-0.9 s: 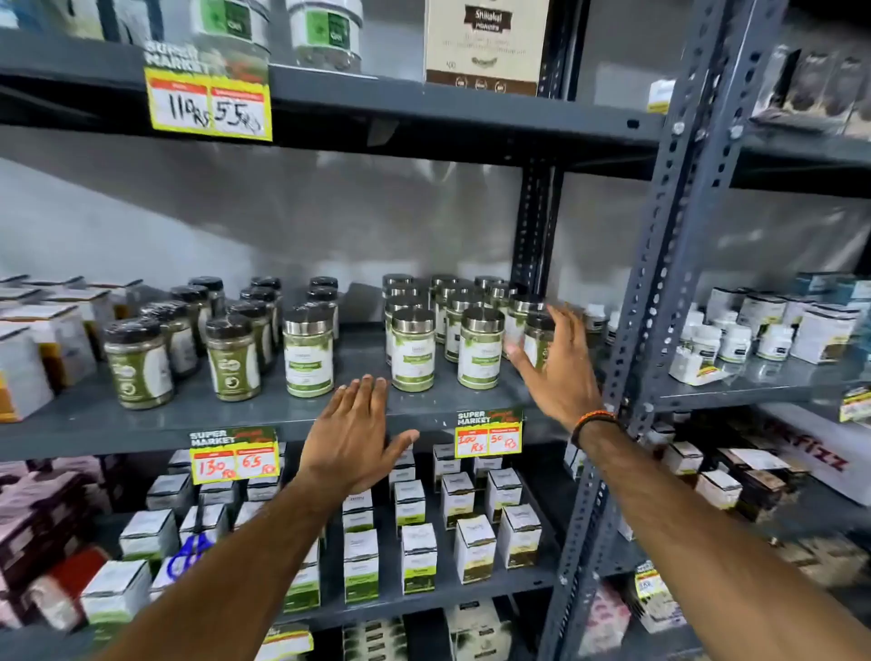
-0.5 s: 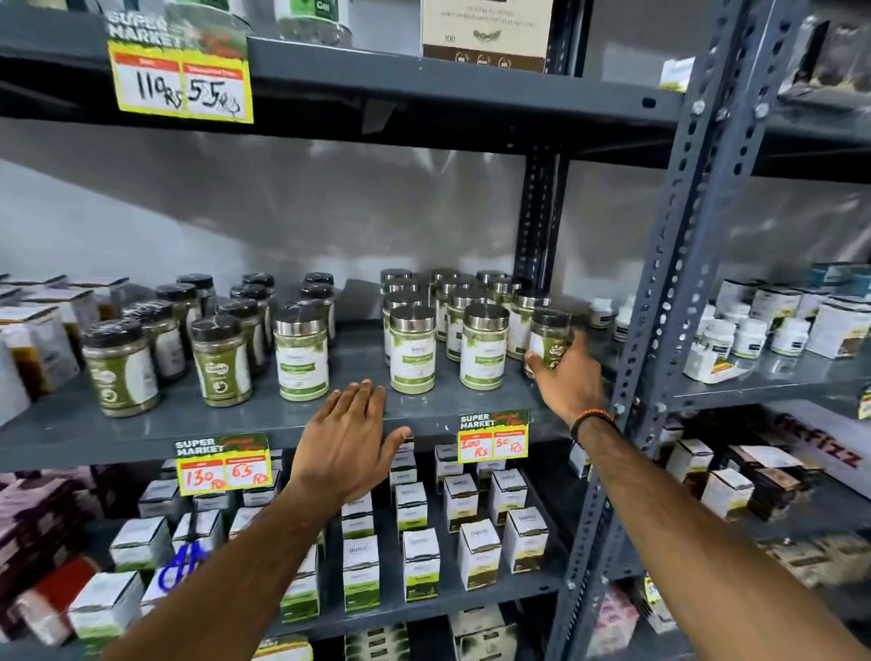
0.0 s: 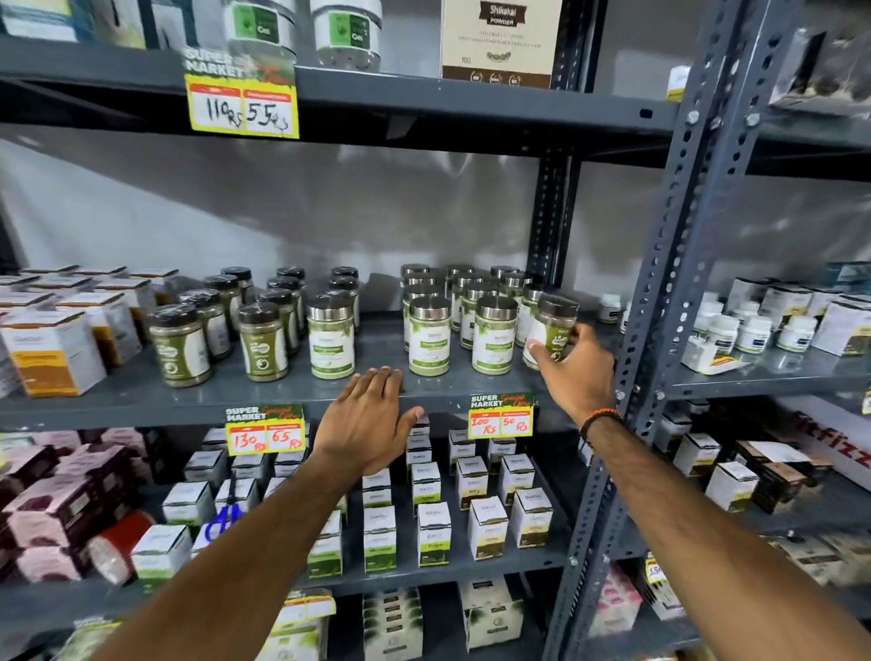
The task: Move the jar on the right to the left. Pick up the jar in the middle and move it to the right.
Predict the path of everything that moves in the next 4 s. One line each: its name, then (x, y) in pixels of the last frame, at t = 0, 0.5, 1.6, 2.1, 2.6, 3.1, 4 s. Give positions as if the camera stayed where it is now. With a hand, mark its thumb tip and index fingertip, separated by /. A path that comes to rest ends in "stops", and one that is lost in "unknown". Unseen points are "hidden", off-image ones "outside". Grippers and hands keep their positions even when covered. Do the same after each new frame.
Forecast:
green jar with black lid: (550, 331) (409, 346) (369, 348) (339, 350) (368, 352) stops
white-labelled jar with silver lid: (331, 337) (331, 337) (331, 337) (331, 337) (330, 336) (315, 311) (568, 342)
left hand: (416, 406)/(394, 372) (233, 426)/(208, 387) (171, 408)/(145, 380) (170, 408)/(144, 381) (171, 410)/(146, 380) (161, 405)/(136, 374) (442, 423)/(419, 373)
right hand: (532, 342)/(567, 328) (386, 357)/(423, 336) (341, 378)/(381, 361) (322, 317)/(360, 292) (300, 327)/(350, 308) (286, 295)/(339, 276) (555, 321)/(595, 298)

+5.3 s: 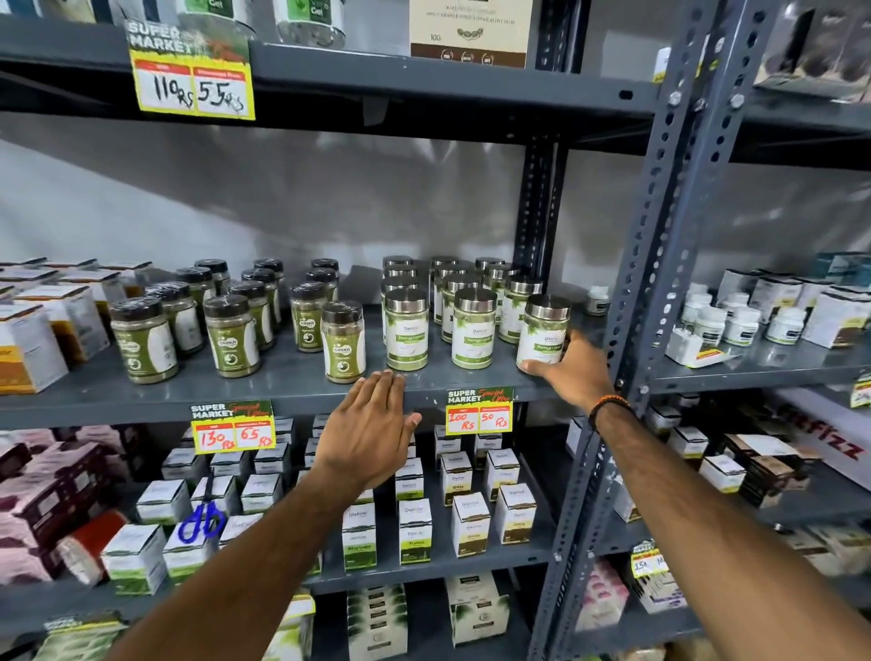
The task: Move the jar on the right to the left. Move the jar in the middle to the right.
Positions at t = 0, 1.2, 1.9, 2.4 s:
left hand: (414, 411)/(393, 376) (416, 414)/(394, 374) (176, 422)/(158, 388) (99, 407)/(84, 390)
right hand: (520, 367)/(548, 342) (516, 362)/(549, 339) (333, 372)/(370, 345) (310, 370)/(347, 352)

